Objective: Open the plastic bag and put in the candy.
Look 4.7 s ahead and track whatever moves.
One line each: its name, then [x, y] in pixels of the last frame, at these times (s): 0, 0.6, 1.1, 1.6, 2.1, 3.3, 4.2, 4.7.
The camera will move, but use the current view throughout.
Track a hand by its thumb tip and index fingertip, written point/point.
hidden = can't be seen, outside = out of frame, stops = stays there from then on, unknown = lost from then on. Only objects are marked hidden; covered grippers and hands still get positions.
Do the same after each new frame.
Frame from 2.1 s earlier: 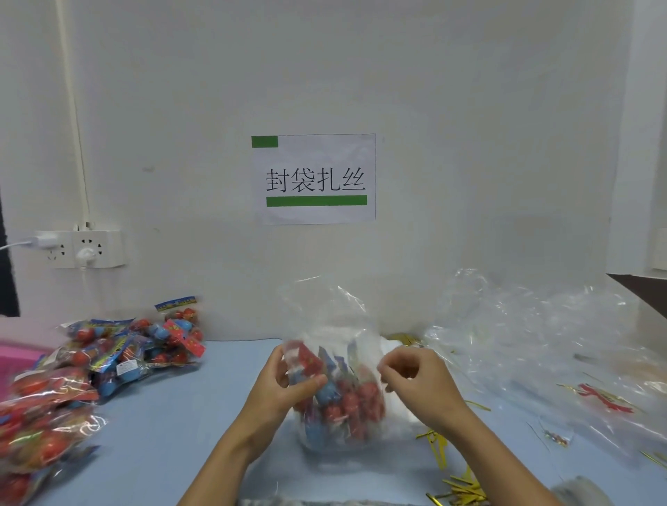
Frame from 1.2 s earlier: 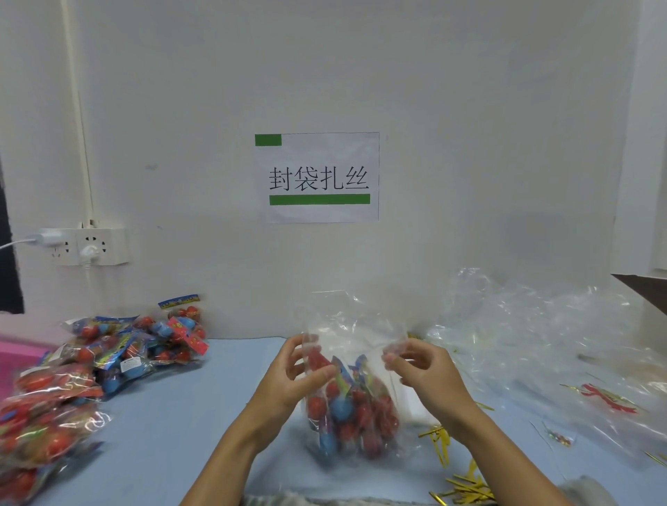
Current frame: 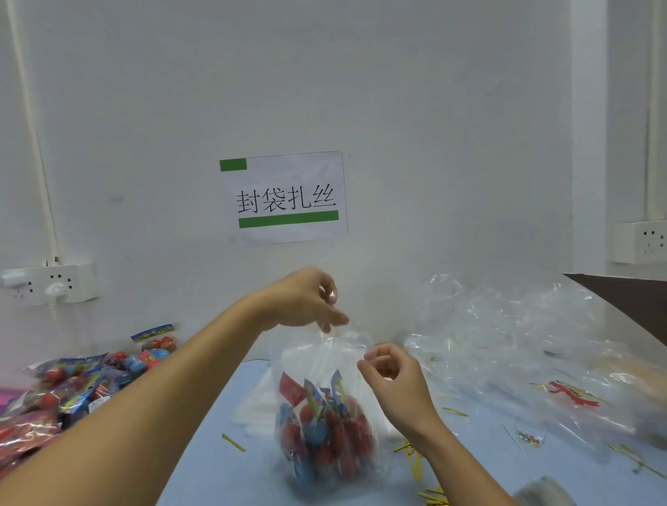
clear plastic bag of red and blue candy: [327, 417] [330, 425] [323, 422] [321, 435] [317, 423] [356, 419] [370, 419] [357, 396]
left hand: [346, 319]/[332, 311] [339, 278]/[322, 264] [266, 359]/[264, 328] [341, 358]/[316, 343] [324, 335]/[312, 343] [345, 389]/[322, 337] [364, 394]/[371, 381] [373, 400]/[331, 343]
right hand: [359, 361]/[364, 364] [332, 375]/[354, 338] [352, 363]/[354, 347] [314, 385]/[310, 375] [285, 442]/[294, 396] [322, 390]/[324, 368] [358, 367]/[348, 373] [375, 361]/[363, 366]

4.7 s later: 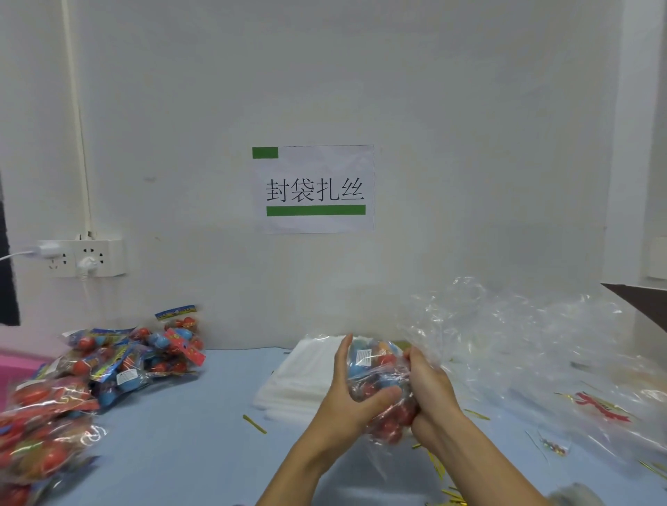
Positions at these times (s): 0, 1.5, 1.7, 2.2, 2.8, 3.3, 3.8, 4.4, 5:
clear plastic bag of red and blue candy: [384, 388] [377, 377] [368, 382] [360, 394] [394, 374] [361, 378] [390, 392] [363, 391] [364, 404]
left hand: [403, 393]/[359, 334] [373, 359]/[359, 359] [350, 349]/[362, 359] [331, 343]/[360, 371] [407, 421]/[392, 348] [334, 341]/[354, 351] [361, 353]/[352, 346] [358, 354]/[355, 353] [358, 361]/[380, 385]
right hand: [401, 355]/[389, 360] [408, 342]/[391, 357] [402, 334]/[379, 345] [373, 337]/[358, 350] [429, 344]/[412, 358] [376, 335]/[366, 335] [411, 341]/[401, 362] [374, 336]/[364, 338] [379, 350]/[366, 363]

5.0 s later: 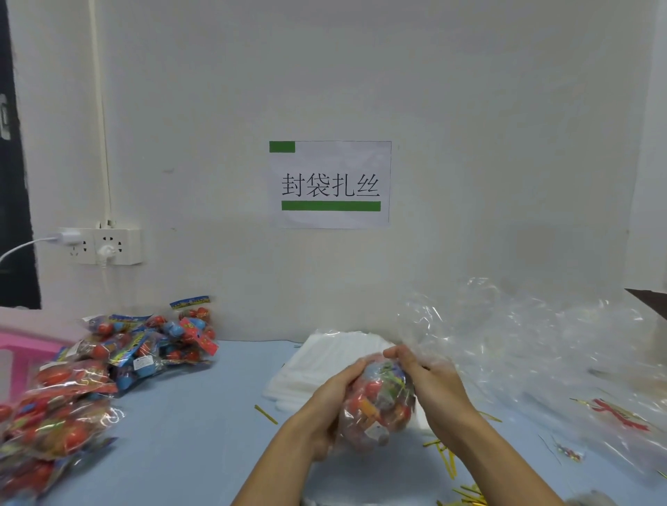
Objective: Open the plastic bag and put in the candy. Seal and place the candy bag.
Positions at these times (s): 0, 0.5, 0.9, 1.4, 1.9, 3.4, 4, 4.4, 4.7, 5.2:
clear plastic bag of red and blue candy: [377, 400] [398, 404] [377, 402] [378, 407] [358, 405] [361, 411] [370, 412] [371, 412] [378, 416] [380, 419]
gold twist tie: hidden hidden hidden hidden hidden [413, 363] [369, 364] [370, 364] [374, 364] [377, 369]
left hand: [371, 357]/[393, 382] [398, 408]/[403, 367] [343, 386]/[372, 367] [384, 373]/[395, 383] [353, 350]/[356, 363] [359, 352]/[364, 376] [363, 349]/[374, 355] [363, 349]/[375, 356] [369, 354]/[384, 367] [374, 355]/[383, 370]
right hand: [393, 347]/[380, 359] [399, 348]/[399, 374] [378, 364]/[390, 378] [382, 379]/[376, 393] [416, 376]/[397, 376] [414, 356]/[417, 356] [375, 368]/[371, 364] [376, 366]/[370, 363] [375, 368]/[373, 366] [376, 373]/[371, 371]

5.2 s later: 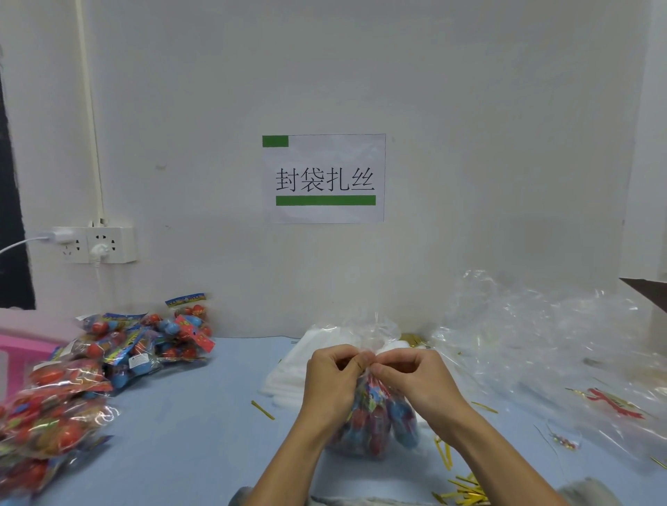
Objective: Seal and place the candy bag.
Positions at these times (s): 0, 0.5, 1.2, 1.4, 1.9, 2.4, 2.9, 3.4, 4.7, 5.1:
left hand: [369, 349]/[378, 363] [367, 347]/[372, 367] [373, 341]/[382, 357] [375, 341]/[387, 354] [376, 371]/[380, 364] [375, 363]/[374, 366] [371, 358]/[374, 366] [367, 367]/[369, 370] [369, 355]/[377, 356] [373, 363]/[380, 367]
right hand: [371, 366]/[366, 364] [375, 368]/[364, 362] [366, 352]/[361, 361] [369, 352]/[370, 380] [380, 351]/[377, 375] [381, 353]/[377, 373] [379, 354]/[372, 368] [381, 356]/[378, 366] [382, 369]/[396, 388] [381, 368]/[386, 384]

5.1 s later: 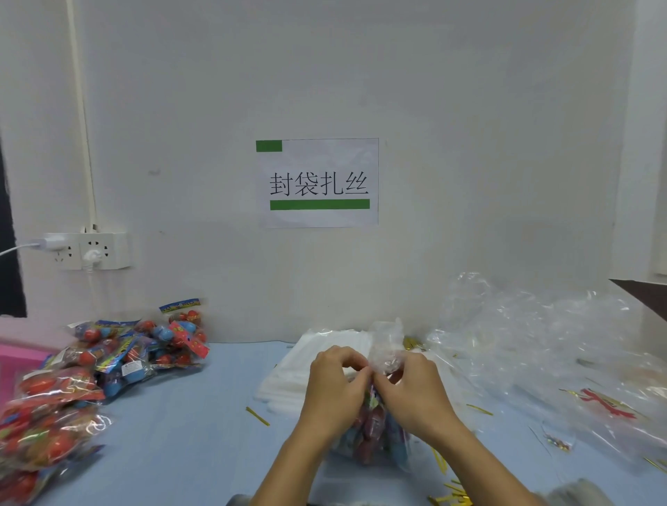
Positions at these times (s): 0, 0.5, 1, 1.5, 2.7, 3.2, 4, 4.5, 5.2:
clear plastic bag of red and blue candy: [373, 426] [366, 421] [373, 419] [378, 422] [374, 426] [373, 425] [382, 411] [394, 411] [390, 377]
gold twist tie: [371, 371] [364, 369] [369, 365] [377, 370] [373, 372] [371, 373] [386, 363] [394, 365] [426, 345]
left hand: [367, 367]/[375, 371] [369, 361]/[371, 377] [358, 362]/[368, 361] [365, 370]/[381, 372] [364, 360]/[371, 363] [365, 362]/[368, 364] [374, 364]/[383, 370] [390, 368]/[406, 364] [346, 336]/[348, 354]
right hand: [375, 372]/[380, 388] [365, 365]/[362, 369] [375, 354]/[369, 366] [386, 368]/[381, 384] [380, 358]/[370, 375] [377, 357]/[368, 370] [391, 346]/[384, 355] [395, 346]/[390, 358] [428, 337]/[421, 350]

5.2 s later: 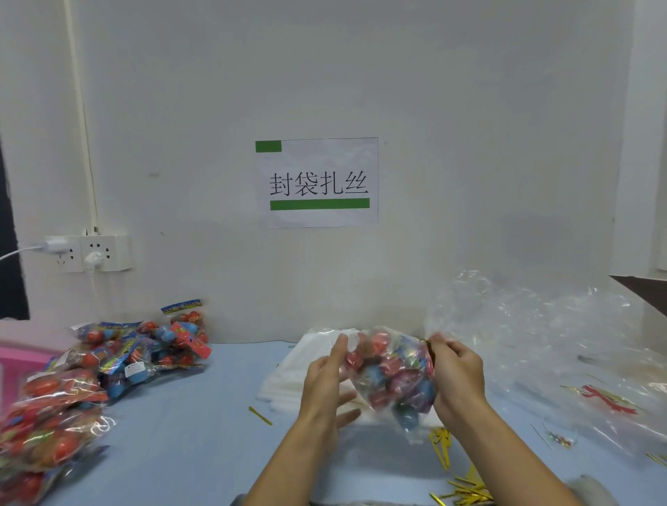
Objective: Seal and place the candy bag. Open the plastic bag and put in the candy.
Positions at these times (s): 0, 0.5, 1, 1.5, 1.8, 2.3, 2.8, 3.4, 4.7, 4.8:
clear plastic bag of red and blue candy: [392, 376] [351, 368] [360, 367] [357, 354] [392, 360] [354, 356] [419, 325] hidden hidden hidden
gold twist tie: [427, 343] [383, 336] [393, 330] [387, 325] [426, 330] [390, 326] hidden hidden hidden hidden
empty clear plastic bag: hidden hidden hidden hidden hidden hidden hidden [365, 382] [380, 387] [375, 388]
left hand: [347, 335]/[349, 353] [305, 329]/[359, 339] [316, 335]/[353, 353] [352, 332]/[347, 341] [418, 400]/[385, 349] [327, 320]/[341, 329] [320, 340]/[347, 385] [358, 404]/[351, 378] [392, 397]/[384, 363] [401, 405]/[388, 369]
right hand: [429, 336]/[422, 348] [368, 350]/[370, 348] [388, 338]/[379, 328] [394, 326]/[368, 336] [407, 329]/[400, 321] [377, 344]/[380, 342] [435, 303]/[416, 324] [391, 425]/[378, 426] [406, 376]/[402, 358] [395, 384]/[388, 360]

